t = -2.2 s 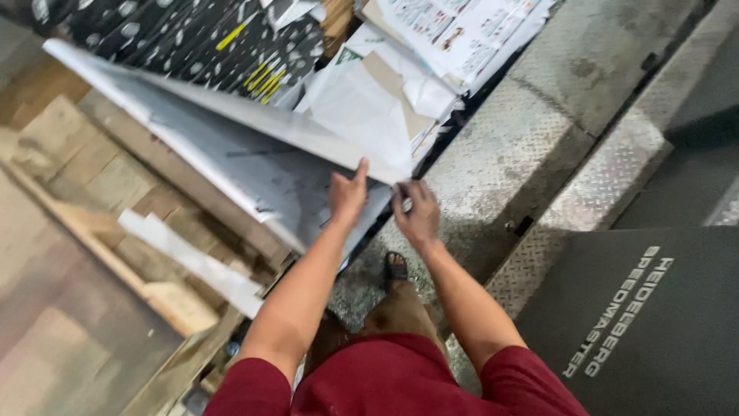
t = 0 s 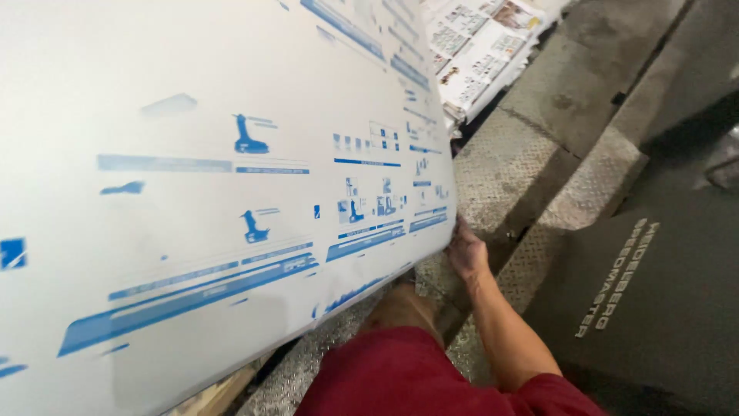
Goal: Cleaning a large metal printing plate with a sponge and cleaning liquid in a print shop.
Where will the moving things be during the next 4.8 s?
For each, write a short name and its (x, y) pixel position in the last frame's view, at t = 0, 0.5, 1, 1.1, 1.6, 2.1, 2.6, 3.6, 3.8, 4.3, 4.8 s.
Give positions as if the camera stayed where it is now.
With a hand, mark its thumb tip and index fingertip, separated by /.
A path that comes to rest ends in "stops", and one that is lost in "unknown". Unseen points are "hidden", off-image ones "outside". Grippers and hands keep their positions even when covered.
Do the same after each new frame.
large metal printing plate with blue images: (196, 162) (100, 179) (80, 188) (83, 187) (94, 203) (68, 175) stops
dark plastic bottle with blue cap: hidden hidden hidden hidden hidden hidden outside (597, 321) (526, 204) (356, 134) (192, 31)
right hand: (461, 222)/(450, 208) (410, 147)/(401, 124) (387, 175)/(386, 141) (389, 182)/(387, 147) (366, 163)/(369, 134) (427, 185)/(429, 167) (450, 275)/(446, 275) (582, 312)/(593, 339) (509, 206)/(527, 210) (366, 138)/(368, 102) (259, 50)/outside

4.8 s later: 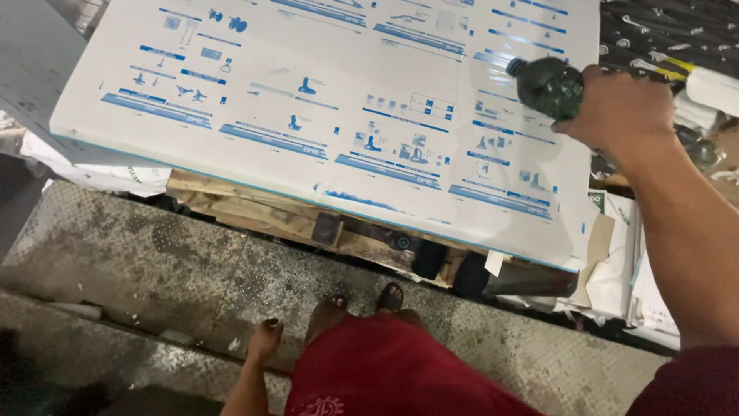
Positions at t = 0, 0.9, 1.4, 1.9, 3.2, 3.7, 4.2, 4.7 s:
dark plastic bottle with blue cap: (560, 92) (646, 116) (617, 242) (660, 238) (434, 362) (393, 415) outside outside
left hand: (283, 322)/(275, 317) (310, 383)/(300, 384) (313, 374)/(305, 368) unknown
right hand: (558, 134)/(595, 92) (638, 147)/(666, 110) (601, 240)/(627, 185) (618, 275)/(681, 210) outside/(471, 340) (513, 375)/(499, 320) (462, 368)/(435, 327) (434, 411)/(411, 369)

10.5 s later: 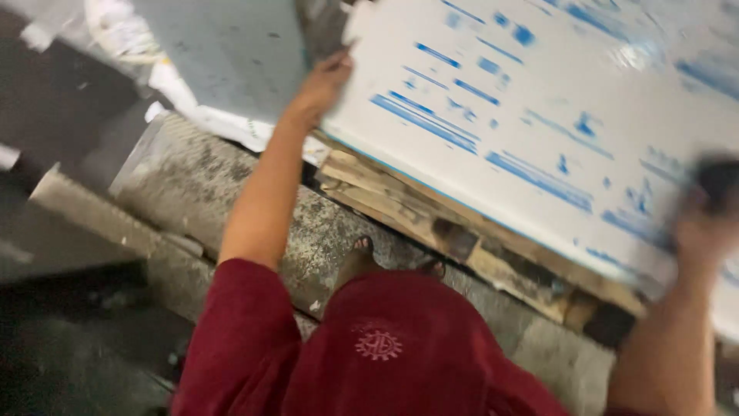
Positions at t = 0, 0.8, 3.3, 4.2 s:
black sponge: (716, 185) outside (600, 40) (662, 4)
left hand: (351, 62)/(347, 54) (399, 61)/(407, 31) unknown
right hand: (695, 192)/(713, 180) outside (607, 73)/(606, 38) (660, 32)/(648, 12)

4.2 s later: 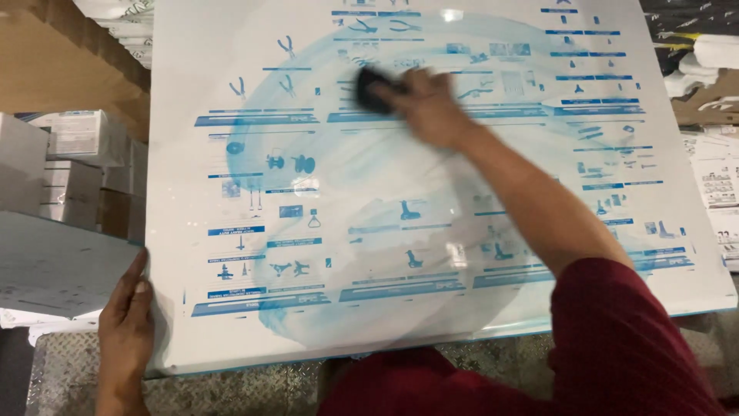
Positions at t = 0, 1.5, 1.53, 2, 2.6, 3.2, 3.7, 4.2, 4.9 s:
black sponge: (379, 90) (210, 233) (225, 230) (238, 89) (355, 60) (481, 163) (212, 295) (455, 213) (630, 221)
left hand: (142, 284)/(140, 255) (136, 298)/(135, 267) (135, 299)/(134, 267) (138, 287)/(153, 266) (61, 320)/(117, 261) (69, 296)/(124, 243) (137, 260)/(151, 243) (133, 257)/(128, 244) (140, 268)/(145, 239)
right hand: (393, 112)/(373, 98) (241, 223)/(210, 224) (258, 220)/(227, 225) (256, 121)/(248, 88) (341, 96)/(341, 64) (471, 189)/(478, 158) (256, 315)/(223, 294) (441, 242)/(465, 210) (583, 226)/(618, 207)

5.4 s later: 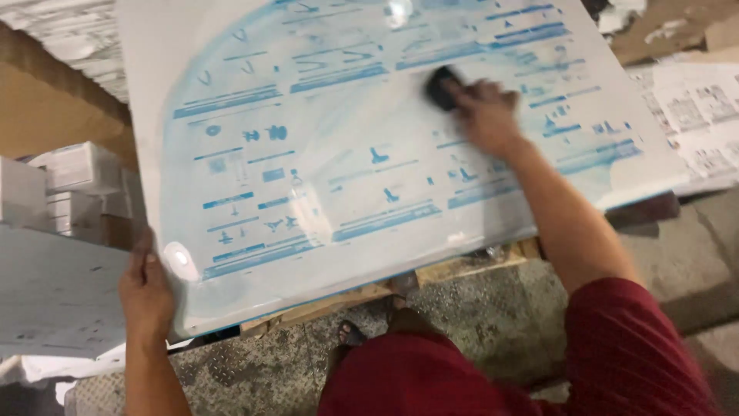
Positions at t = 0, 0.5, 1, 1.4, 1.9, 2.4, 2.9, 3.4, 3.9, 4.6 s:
black sponge: (446, 89) (221, 116) outside (214, 30) outside outside (228, 74) (557, 25) (206, 152) (229, 163)
left hand: (146, 259)/(146, 237) (157, 265)/(153, 242) (166, 260)/(164, 239) (159, 255)/(157, 234) (166, 257)/(161, 239) (157, 257)/(153, 240) (156, 256)/(154, 236) (155, 251)/(153, 230) (154, 249)/(151, 229) (160, 253)/(160, 232)
right hand: (457, 119)/(445, 87) (254, 123)/(230, 101) outside (240, 34)/(219, 19) (349, 3)/outside (401, 10)/outside (257, 97)/(237, 59) (542, 44)/(556, 16) (238, 160)/(211, 136) (259, 182)/(238, 156)

